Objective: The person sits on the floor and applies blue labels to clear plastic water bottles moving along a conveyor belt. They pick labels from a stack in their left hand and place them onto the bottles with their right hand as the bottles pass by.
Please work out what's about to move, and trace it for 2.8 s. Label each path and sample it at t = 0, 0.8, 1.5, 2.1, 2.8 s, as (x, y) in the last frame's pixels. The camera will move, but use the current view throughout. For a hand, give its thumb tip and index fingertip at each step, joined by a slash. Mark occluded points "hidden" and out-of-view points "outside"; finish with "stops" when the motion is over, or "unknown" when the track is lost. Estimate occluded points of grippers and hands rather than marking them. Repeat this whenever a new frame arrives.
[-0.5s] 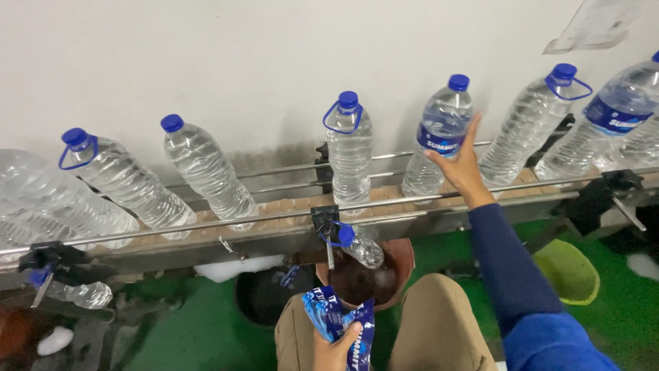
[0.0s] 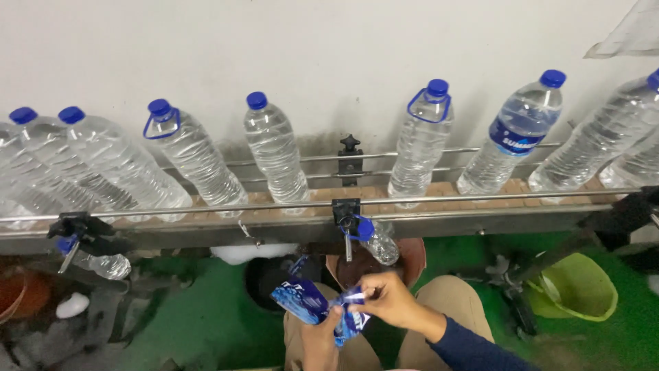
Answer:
stack of blue labels: (314, 306) (360, 323) (357, 317) (314, 300) (359, 318)
blue sleeve label: (352, 304) (340, 97) (416, 145) (467, 142) (467, 142)
blue sleeve label: hidden hidden hidden (349, 279) (370, 111)
left hand: (342, 303)/(318, 295) (365, 323)/(375, 313) (371, 318)/(349, 306) (330, 298)/(329, 294) (367, 315)/(361, 306)
right hand: (349, 308)/(353, 301) (330, 101)/(345, 82) (399, 159)/(462, 114) (363, 271)/(353, 269) (354, 121)/(393, 63)

